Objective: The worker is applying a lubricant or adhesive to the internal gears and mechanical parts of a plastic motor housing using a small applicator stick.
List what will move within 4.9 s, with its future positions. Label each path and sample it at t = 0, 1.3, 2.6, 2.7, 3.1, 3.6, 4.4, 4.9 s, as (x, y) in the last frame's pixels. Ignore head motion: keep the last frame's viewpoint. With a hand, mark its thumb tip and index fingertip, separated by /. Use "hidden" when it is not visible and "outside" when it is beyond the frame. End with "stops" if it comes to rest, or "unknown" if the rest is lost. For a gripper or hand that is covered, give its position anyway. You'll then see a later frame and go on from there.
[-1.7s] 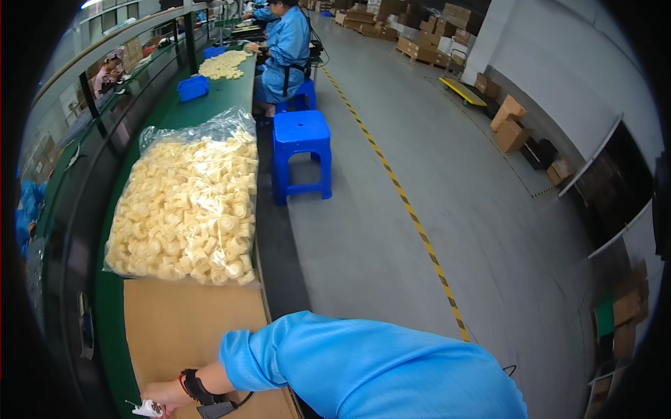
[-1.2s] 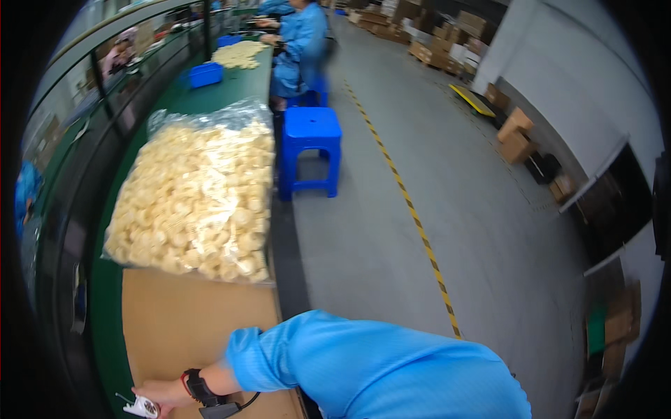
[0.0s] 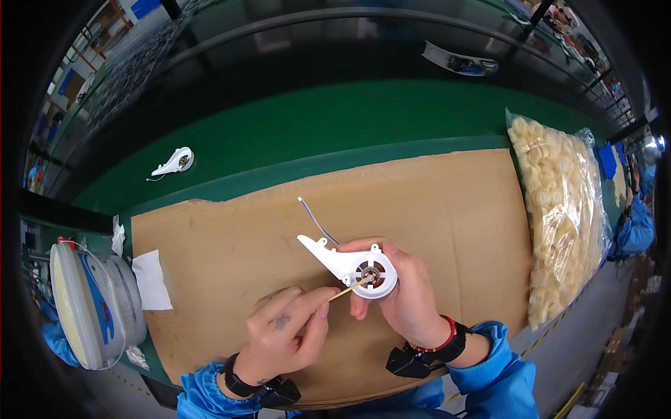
white plastic motor housing: (359, 269) (347, 265) (502, 94) stops
white plastic motor housing: (176, 161) (176, 161) (176, 161) (227, 132) (201, 213) (235, 229) (281, 228) (303, 227)
wooden applicator stick: (347, 290) (343, 283) (272, 253) (268, 254) (263, 253) (264, 253) (273, 245) (273, 242)
left hand: (318, 304)/(331, 290) (301, 302)/(325, 287) (248, 271)/(252, 262) (242, 269)/(248, 265) (238, 268)/(243, 271) (243, 269)/(247, 265) (251, 268)/(248, 246) (244, 266)/(246, 238)
right hand: (390, 239)/(339, 250) (382, 231)/(332, 247) (287, 140)/(297, 109) (287, 142)/(290, 110) (292, 228)/(285, 182) (288, 251)/(284, 202) (287, 250)/(288, 200) (293, 250)/(294, 202)

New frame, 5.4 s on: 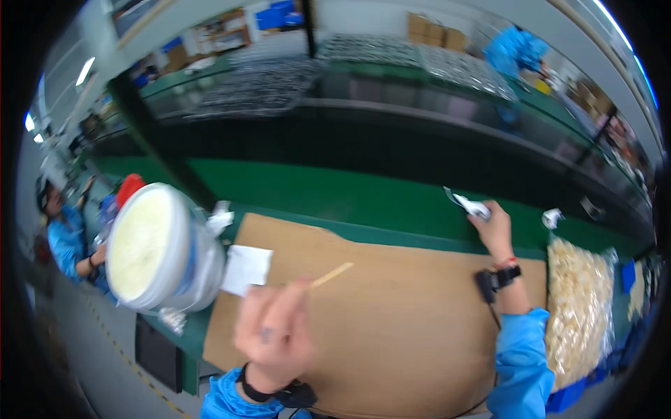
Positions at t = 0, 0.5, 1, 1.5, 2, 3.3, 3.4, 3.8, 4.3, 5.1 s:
white plastic motor housing: (475, 208) (618, 257) stops
wooden applicator stick: (331, 274) (133, 274) hidden hidden hidden hidden hidden hidden hidden hidden
left hand: (293, 295)/(301, 279) (121, 275)/(125, 272) (101, 283)/(102, 265) (347, 296)/(351, 268) (359, 288)/(361, 258) (363, 267)/(364, 242) stops
right hand: (472, 218)/(482, 206) (477, 271)/(483, 245) (500, 366)/(509, 350) (440, 368)/(460, 341) (391, 335)/(413, 269) (366, 260)/(366, 247) stops

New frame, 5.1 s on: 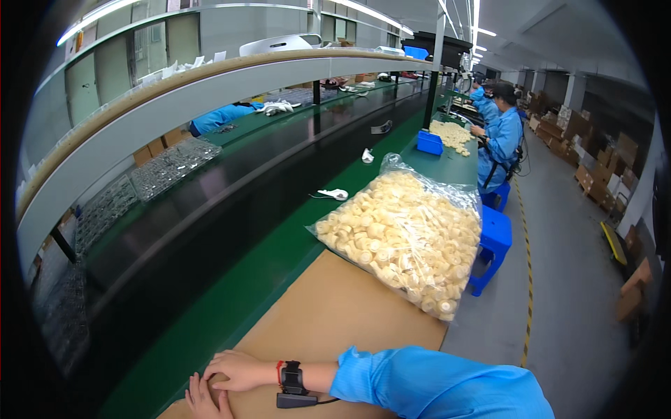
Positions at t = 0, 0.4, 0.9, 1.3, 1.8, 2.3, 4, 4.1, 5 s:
left hand: (219, 391)/(202, 376) (227, 390)/(205, 373) (222, 392)/(207, 378) (206, 393)/(204, 385) (205, 391)/(204, 383) (212, 392)/(210, 387) (214, 391)/(213, 382) stops

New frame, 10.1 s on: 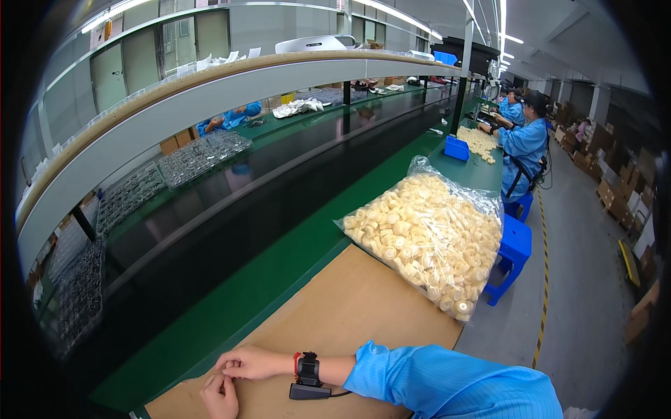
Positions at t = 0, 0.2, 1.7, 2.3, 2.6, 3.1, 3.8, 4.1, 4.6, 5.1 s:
left hand: (228, 376)/(228, 372) (225, 376)/(227, 372) (229, 378)/(228, 368) (228, 378)/(228, 369) (230, 379)/(230, 374) (228, 380)/(229, 374) (228, 376)/(229, 370) (228, 375)/(228, 369) (226, 371)/(227, 370) (235, 365)/(234, 358)
right hand: (228, 372)/(221, 370) (227, 372)/(220, 370) (228, 375)/(221, 370) (229, 374)/(221, 371) (232, 374)/(222, 371) (229, 370)/(222, 370) (229, 369)/(222, 370) (226, 366)/(222, 368) (226, 365)/(219, 367) (238, 356)/(229, 355)

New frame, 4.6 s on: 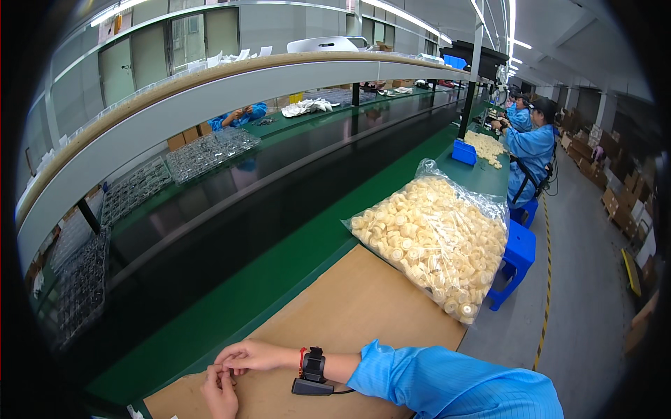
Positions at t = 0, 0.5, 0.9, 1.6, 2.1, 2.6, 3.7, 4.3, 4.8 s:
left hand: (225, 370)/(225, 368) (234, 364)/(233, 357) (236, 365)/(233, 358) (221, 371)/(222, 366) (220, 373)/(222, 369) (222, 373)/(222, 368) (221, 372)/(222, 368) (220, 373)/(222, 367) (220, 374)/(223, 372)
right hand: (225, 364)/(217, 365) (238, 355)/(229, 354) (240, 354)/(230, 351) (224, 367)/(215, 364) stops

